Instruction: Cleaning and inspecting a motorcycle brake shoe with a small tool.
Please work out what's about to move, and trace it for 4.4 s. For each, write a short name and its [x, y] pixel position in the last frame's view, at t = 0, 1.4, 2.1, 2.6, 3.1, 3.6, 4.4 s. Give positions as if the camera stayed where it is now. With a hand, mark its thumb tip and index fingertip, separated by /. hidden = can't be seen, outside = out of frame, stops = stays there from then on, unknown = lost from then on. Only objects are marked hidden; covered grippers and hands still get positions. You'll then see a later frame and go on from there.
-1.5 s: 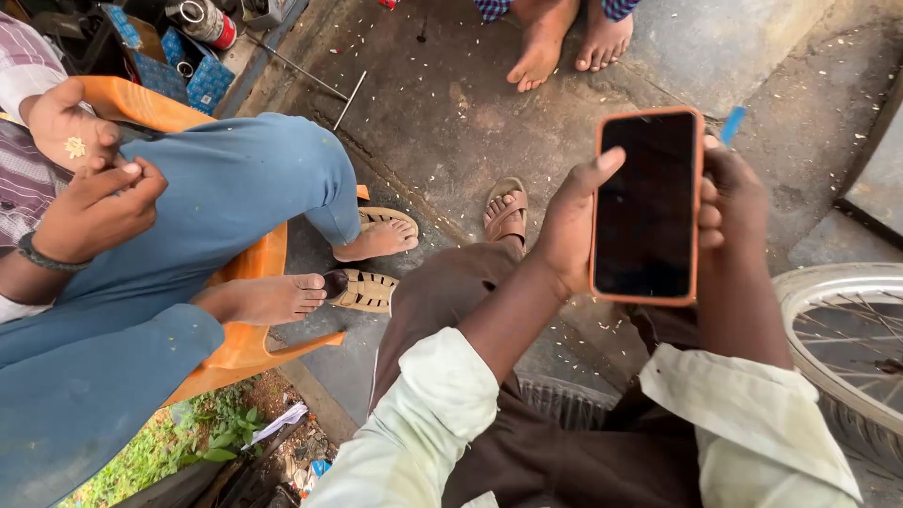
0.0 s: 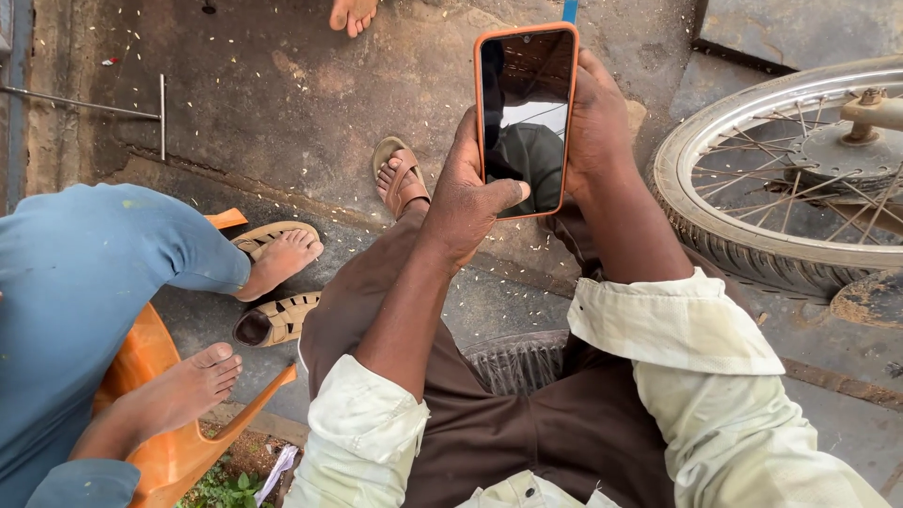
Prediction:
smartphone in orange case: [525, 121] [516, 125] [521, 129] [523, 131] [524, 133] [521, 134] [510, 138]
left hand: [522, 193]/[508, 101] [513, 164]/[496, 100] [514, 186]/[492, 100] [523, 176]/[498, 99] [505, 195]/[497, 104] [498, 193]/[499, 109] [478, 150]/[499, 111]
right hand: [553, 65]/[543, 46] [549, 69]/[540, 52] [557, 61]/[541, 49] [560, 58]/[539, 54] [560, 60]/[538, 55] [553, 63]/[532, 55] [545, 64]/[523, 65]

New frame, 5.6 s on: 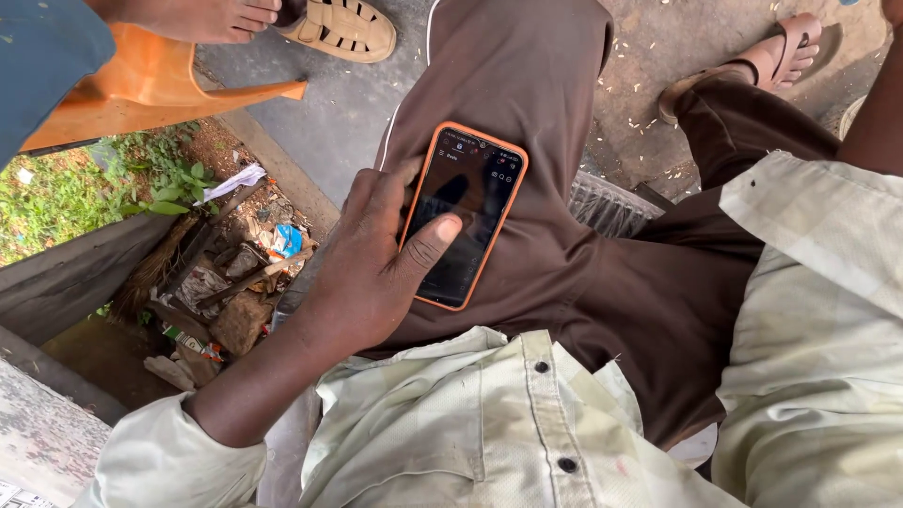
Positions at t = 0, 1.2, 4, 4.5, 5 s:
smartphone in orange case: [461, 216] [476, 203] [450, 204] [459, 150] [480, 157]
left hand: [454, 226]/[418, 158] [504, 170]/[465, 100] [496, 252]/[366, 109] [490, 211]/[386, 72] [526, 11]/outside

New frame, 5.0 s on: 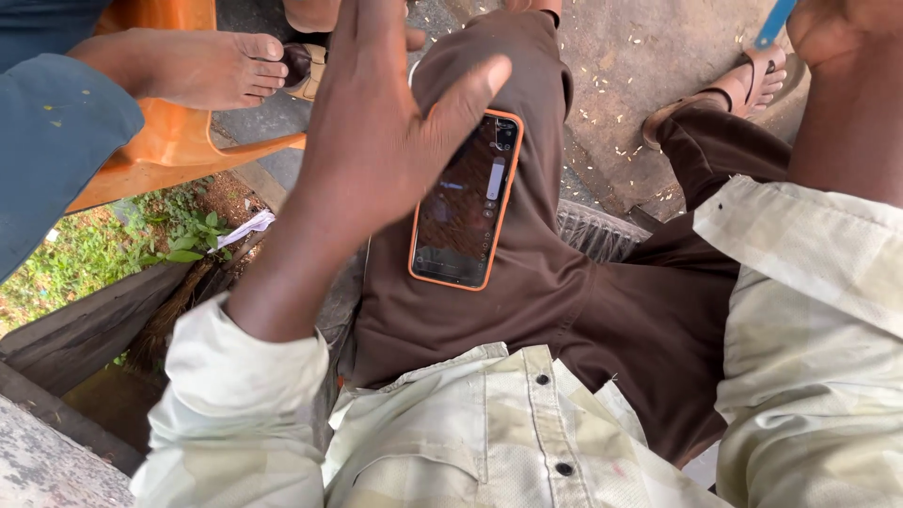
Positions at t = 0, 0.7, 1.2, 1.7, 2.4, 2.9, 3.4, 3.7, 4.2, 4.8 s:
smartphone in orange case: [466, 200] [469, 187] [721, 287] outside outside stops
blue hacksaw blade: [775, 23] hidden hidden hidden hidden hidden outside outside outside outside
left hand: [499, 83]/outside [511, 236]/[419, 109] [655, 336]/[737, 222] [871, 452]/outside outside outside outside outside outside outside
right hand: [872, 185]/[850, 174] [857, 223]/[836, 212] outside unknown

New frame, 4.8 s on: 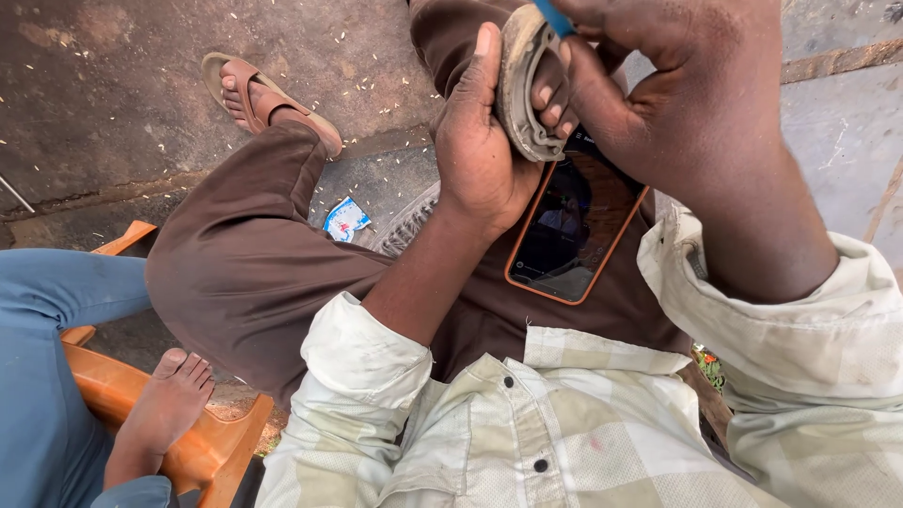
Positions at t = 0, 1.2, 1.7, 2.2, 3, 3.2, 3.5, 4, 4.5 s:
blue hacksaw blade: [556, 17] [571, 56] [554, 37] [537, 19] [533, 13] [538, 11] [528, 19] [559, 8] [499, 20]
curved grey metal brake shoe: [518, 87] [517, 105] [513, 109] [509, 93] [501, 90] [503, 90] [503, 91] [540, 79] [503, 82]
left hand: [472, 42]/[555, 60] [489, 39]/[530, 77] [496, 43]/[539, 85] [479, 36]/[530, 61] [475, 35]/[527, 66] [477, 35]/[530, 60] [473, 36]/[529, 59] [522, 30]/[556, 55] [475, 26]/[510, 47]
right hand: [581, 49]/[568, 30] [571, 76]/[572, 72] unknown

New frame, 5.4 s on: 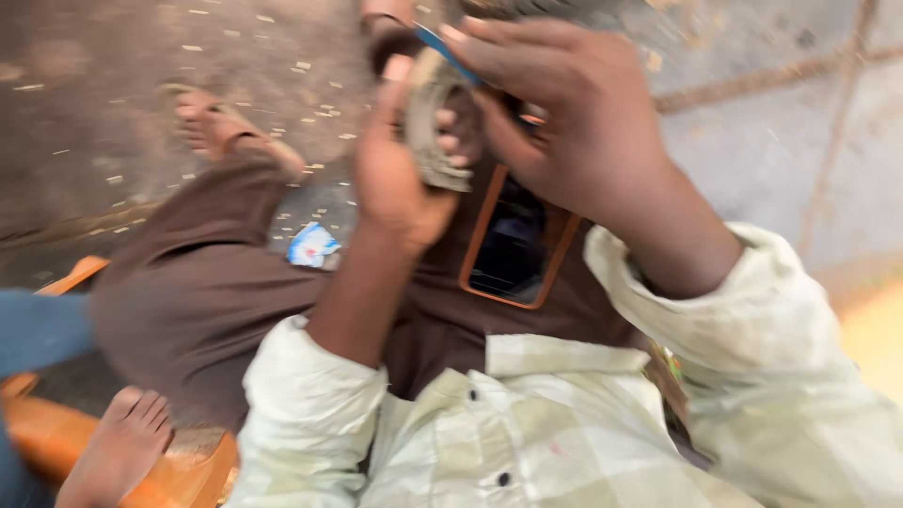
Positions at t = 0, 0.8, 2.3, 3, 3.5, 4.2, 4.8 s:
blue hacksaw blade: [451, 56] [520, 136] [459, 95] [464, 94] [467, 90] hidden hidden
curved grey metal brake shoe: [426, 120] [418, 140] stops
left hand: [390, 67]/[444, 79] [389, 84]/[438, 99] [388, 84]/[441, 111] [393, 89]/[442, 101] [395, 88]/[449, 110] [390, 87]/[436, 103] [392, 86]/[427, 108]
right hand: [488, 99]/[456, 48] [484, 114]/[460, 89] [489, 123]/[461, 102] [488, 112]/[492, 103] [490, 105]/[481, 104] [496, 125]/[491, 130] [502, 136]/[475, 119]

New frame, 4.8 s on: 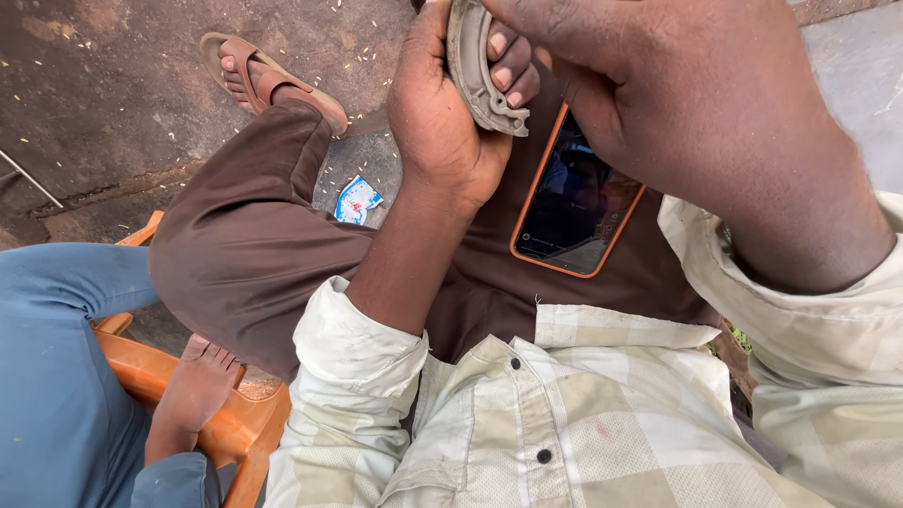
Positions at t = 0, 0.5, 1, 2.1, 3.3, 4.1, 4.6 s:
blue hacksaw blade: hidden hidden hidden [452, 4] outside [481, 3] [482, 4]
left hand: outside/[479, 23] outside/[485, 20] outside/[484, 21] [423, 9]/[476, 22] [418, 4]/[477, 20] outside/[485, 17] [434, 4]/[480, 29]
right hand: [575, 56]/[546, 30] [557, 48]/[539, 20] [567, 35]/[571, 23] [518, 60]/[495, 21] [510, 62]/[486, 11] [560, 74]/[538, 25] [542, 68]/[514, 19]

